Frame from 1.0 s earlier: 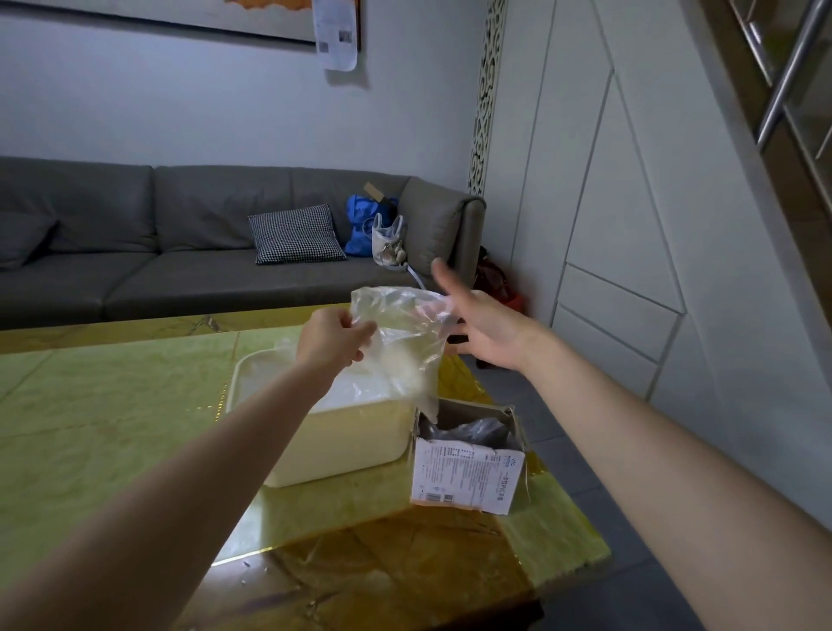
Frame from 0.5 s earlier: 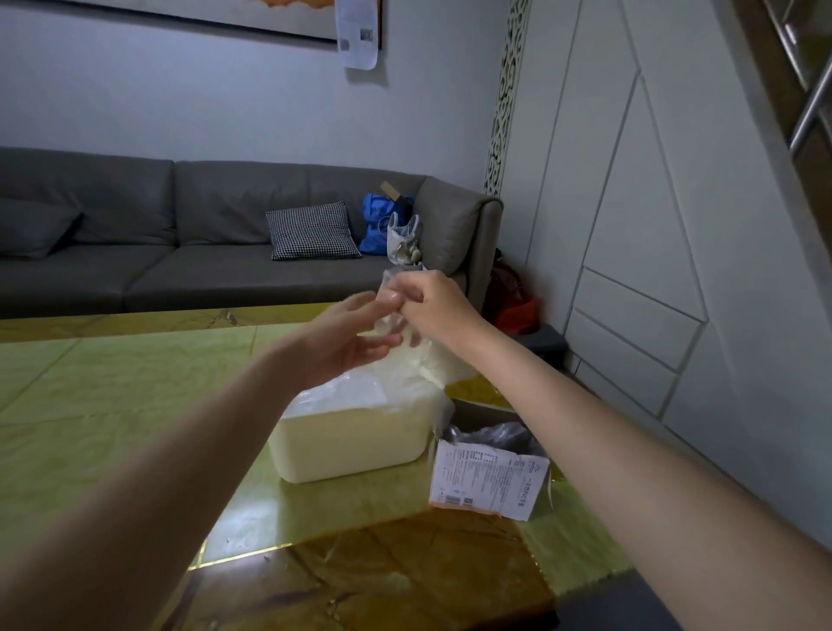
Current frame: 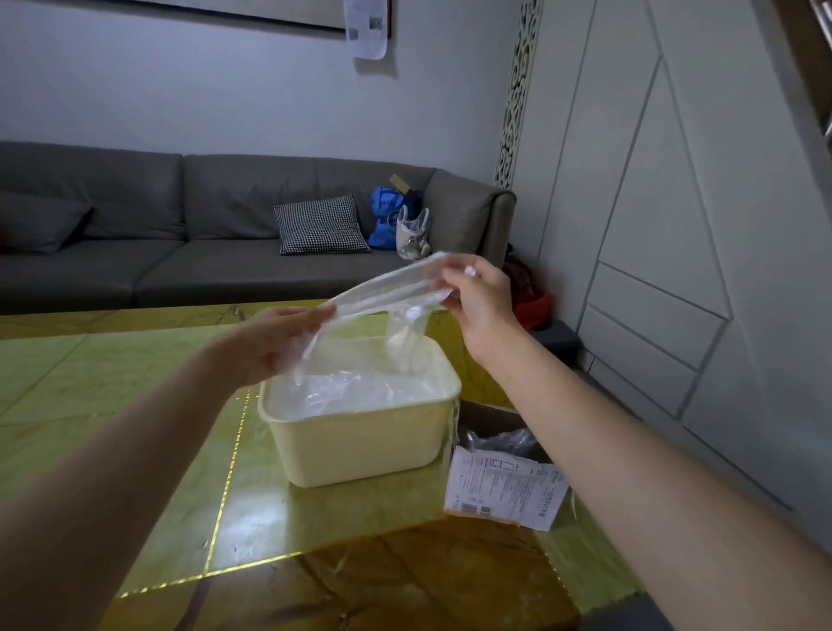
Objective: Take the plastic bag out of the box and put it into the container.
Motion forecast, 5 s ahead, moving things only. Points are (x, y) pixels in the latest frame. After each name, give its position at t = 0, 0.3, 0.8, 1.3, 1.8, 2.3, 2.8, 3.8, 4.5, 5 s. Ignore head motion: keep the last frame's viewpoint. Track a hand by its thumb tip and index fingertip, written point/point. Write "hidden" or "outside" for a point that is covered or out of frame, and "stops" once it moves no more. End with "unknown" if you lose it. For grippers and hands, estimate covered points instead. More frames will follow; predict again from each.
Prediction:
clear plastic bag: (387, 302) (370, 350) (365, 376) (369, 389) (369, 389) (369, 389) (369, 389) (369, 389) hidden hidden
clear plastic bag: (502, 442) (502, 442) (502, 442) (502, 442) (508, 439) (491, 385) (488, 375) (466, 327) (363, 333) (379, 383)
left hand: (336, 315)/(341, 326) (350, 316)/(331, 290) (350, 408)/(359, 370) (366, 342)/(372, 338) (490, 425)/(497, 410) (470, 362)/(459, 361) (450, 350)/(442, 357) (426, 314)/(434, 321) (270, 267)/(252, 264) (350, 407)/(367, 368)
right hand: (443, 274)/(438, 264) (439, 334)/(440, 322) (381, 402)/(378, 370) (429, 361)/(430, 359) (513, 434)/(504, 430) (488, 397)/(501, 391) (489, 381)/(500, 383) (473, 367)/(479, 365) (436, 297)/(428, 287) (392, 337)/(381, 330)

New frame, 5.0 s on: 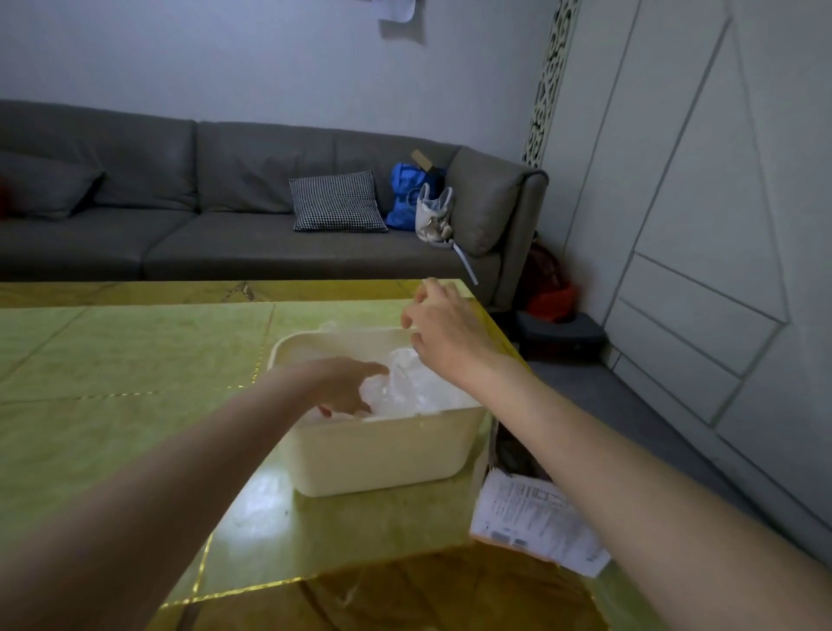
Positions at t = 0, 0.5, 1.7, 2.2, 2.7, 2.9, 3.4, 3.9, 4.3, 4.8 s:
clear plastic bag: (403, 384) (371, 387) (327, 379) (327, 379) hidden hidden hidden hidden hidden hidden
clear plastic bag: hidden hidden (528, 399) (492, 315) (409, 355) (427, 386) (383, 387) (401, 403) stops
left hand: (367, 408)/(387, 362) (341, 371)/(341, 357) (466, 339)/(469, 359) (415, 318)/(406, 326) (416, 394)/(423, 350) (403, 406)/(418, 383) (334, 350)/(335, 354) (362, 384)/(382, 338) (348, 369)/(370, 332) (390, 333)/(395, 329)
right hand: (420, 331)/(406, 321) (398, 399)/(402, 361) (492, 388)/(490, 338) (531, 276)/(521, 287) (440, 350)/(439, 350) (432, 341)/(413, 314) (446, 374)/(442, 367) (457, 385)/(454, 361) (399, 406)/(374, 343) (448, 383)/(456, 353)

